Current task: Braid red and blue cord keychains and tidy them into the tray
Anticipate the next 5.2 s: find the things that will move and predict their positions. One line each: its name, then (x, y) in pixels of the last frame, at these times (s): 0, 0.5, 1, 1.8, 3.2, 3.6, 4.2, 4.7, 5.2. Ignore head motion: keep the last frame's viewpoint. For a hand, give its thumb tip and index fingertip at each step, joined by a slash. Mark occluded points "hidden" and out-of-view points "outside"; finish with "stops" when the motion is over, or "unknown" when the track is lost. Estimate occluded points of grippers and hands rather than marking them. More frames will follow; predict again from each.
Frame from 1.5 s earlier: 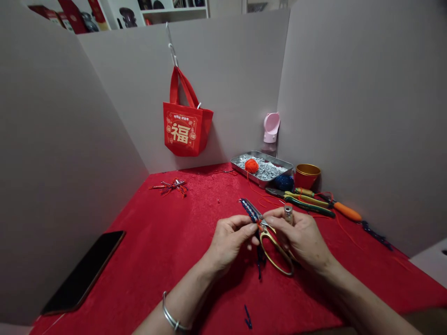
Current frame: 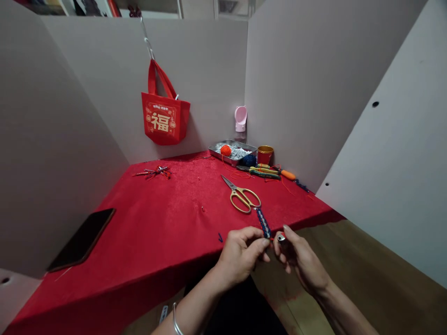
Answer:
blue and red braided beaded keychain: (265, 229) (280, 235) (239, 175) (225, 175) (217, 174) stops
clear lighter with red button: (284, 243) (294, 259) (251, 193) (235, 188) (231, 185) stops
left hand: (270, 239)/(273, 245) (280, 246)/(283, 250) (238, 183)/(240, 187) (223, 182)/(226, 185) (218, 176)/(221, 176) stops
right hand: (283, 227)/(277, 253) (289, 240)/(289, 267) (249, 182)/(249, 199) (231, 178)/(233, 191) (228, 173)/(227, 192) (227, 175)/(229, 191) (228, 173)/(229, 191) (229, 173)/(228, 191) (230, 175)/(224, 183)

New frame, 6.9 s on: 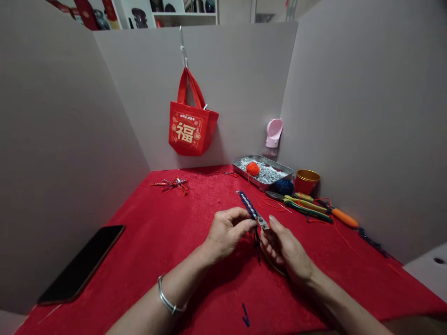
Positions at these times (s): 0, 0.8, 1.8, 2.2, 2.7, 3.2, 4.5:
blue and red braided beaded keychain: (251, 211) (250, 211) (251, 212) (252, 212) (255, 217) (254, 216) (242, 206)
clear lighter with red button: (272, 237) (270, 232) (270, 232) (274, 219) (267, 218) (273, 212) (296, 225)
left hand: (257, 223)/(257, 222) (254, 221)/(257, 223) (253, 221)/(256, 224) (256, 219)/(256, 223) (255, 215)/(257, 222) (256, 216)/(257, 223) (243, 212)/(243, 216)
right hand: (268, 217)/(263, 245) (265, 214)/(262, 238) (264, 214)/(262, 238) (271, 216)/(269, 225) (265, 224)/(262, 222) (272, 217)/(269, 216) (295, 221)/(298, 225)

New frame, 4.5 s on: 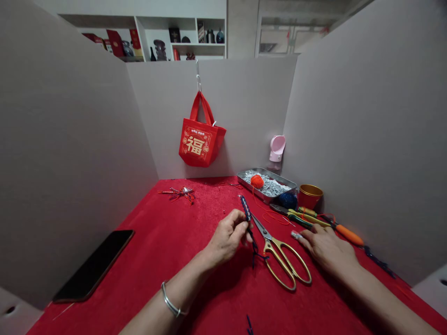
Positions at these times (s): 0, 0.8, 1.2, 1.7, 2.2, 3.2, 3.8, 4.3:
blue and red braided beaded keychain: (248, 216) (238, 232) (238, 231) (235, 219) (238, 205) (233, 215) (230, 216) (233, 223)
clear lighter with red button: (300, 238) (311, 247) stops
left hand: (248, 222)/(249, 226) (243, 232)/(245, 245) (236, 223)/(247, 237) (240, 217)/(241, 224) (240, 195)/(241, 199) (232, 198)/(232, 198) (228, 195)/(230, 198) (236, 200)/(238, 206)
right hand: (299, 235)/(302, 239) (237, 208)/(232, 211) (233, 205)/(233, 212) (237, 197)/(232, 203) (240, 214)/(238, 220) (235, 230)/(232, 237) (234, 232)/(231, 240) (246, 219)/(242, 218)

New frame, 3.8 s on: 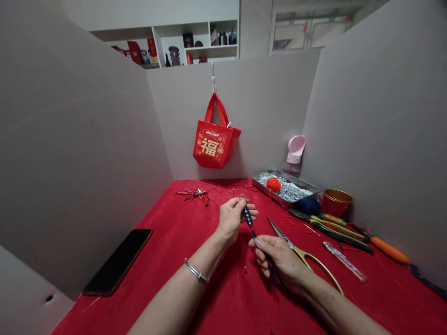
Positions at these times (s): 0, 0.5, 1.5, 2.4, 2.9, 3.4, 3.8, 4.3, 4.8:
blue and red braided beaded keychain: (249, 221) (253, 228) (253, 223) (269, 268) (249, 257) (257, 250) (262, 254) (264, 258) (263, 228)
left hand: (246, 198)/(248, 201) (256, 204)/(257, 210) (255, 212)/(259, 214) (250, 226)/(260, 243) (263, 241)/(267, 246) (259, 225)/(264, 234) (267, 223)/(273, 230) (271, 223)/(277, 228) (265, 224)/(271, 235)
right hand: (254, 238)/(251, 246) (267, 224)/(261, 223) (271, 211)/(266, 213) (268, 245)/(282, 252) (270, 222)/(267, 214) (255, 263)/(252, 260) (262, 268)/(261, 288) (262, 275)/(261, 295) (306, 270)/(303, 262)

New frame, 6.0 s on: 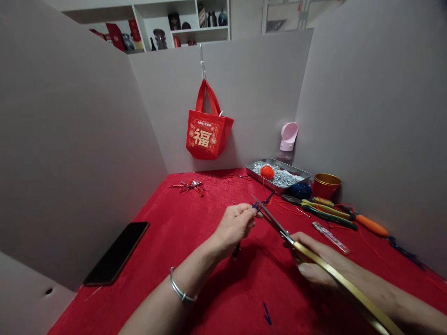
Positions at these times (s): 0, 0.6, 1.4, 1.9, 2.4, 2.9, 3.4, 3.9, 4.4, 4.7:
blue and red braided beaded keychain: (242, 234) (241, 242) (240, 246) (244, 249) (255, 250) (262, 249) (247, 245) (242, 225) (247, 207) (249, 214)
gold-handled scissors: (304, 249) (296, 242) (294, 248) (300, 252) (316, 259) (320, 240) (284, 233) (267, 226) (270, 230) (270, 230)
left hand: (259, 207)/(262, 218) (262, 212)/(265, 221) (263, 215)/(265, 224) (266, 219)/(269, 227) (281, 222)/(281, 231) (279, 218)/(283, 225) (258, 218)/(257, 215) (237, 201)/(234, 202) (232, 212)/(232, 204) (243, 210)/(248, 217)

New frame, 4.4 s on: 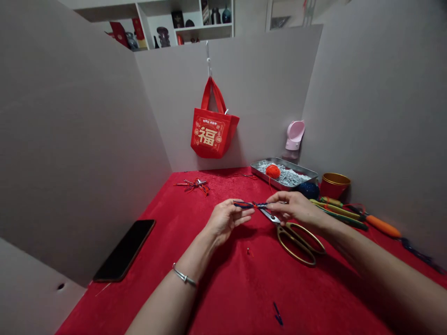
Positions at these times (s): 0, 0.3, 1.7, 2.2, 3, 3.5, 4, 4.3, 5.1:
blue and red braided beaded keychain: (257, 206) (259, 213) (247, 209) (245, 212) (244, 209) (249, 209) (248, 205) (245, 214) (245, 206)
left hand: (242, 210)/(241, 202) (253, 208)/(258, 216) (255, 211)/(254, 217) (243, 201)/(251, 206) (246, 204)/(250, 208) (243, 202)/(260, 212) (247, 206)/(254, 211) (242, 200)/(253, 205) (248, 207)/(253, 214)
right hand: (267, 206)/(268, 208) (266, 206)/(271, 207) (246, 192)/(247, 195) (243, 191)/(244, 195) (245, 189)/(245, 194) (249, 186)/(248, 191) (248, 186)/(249, 191) (242, 192)/(245, 199) (244, 188)/(245, 192)

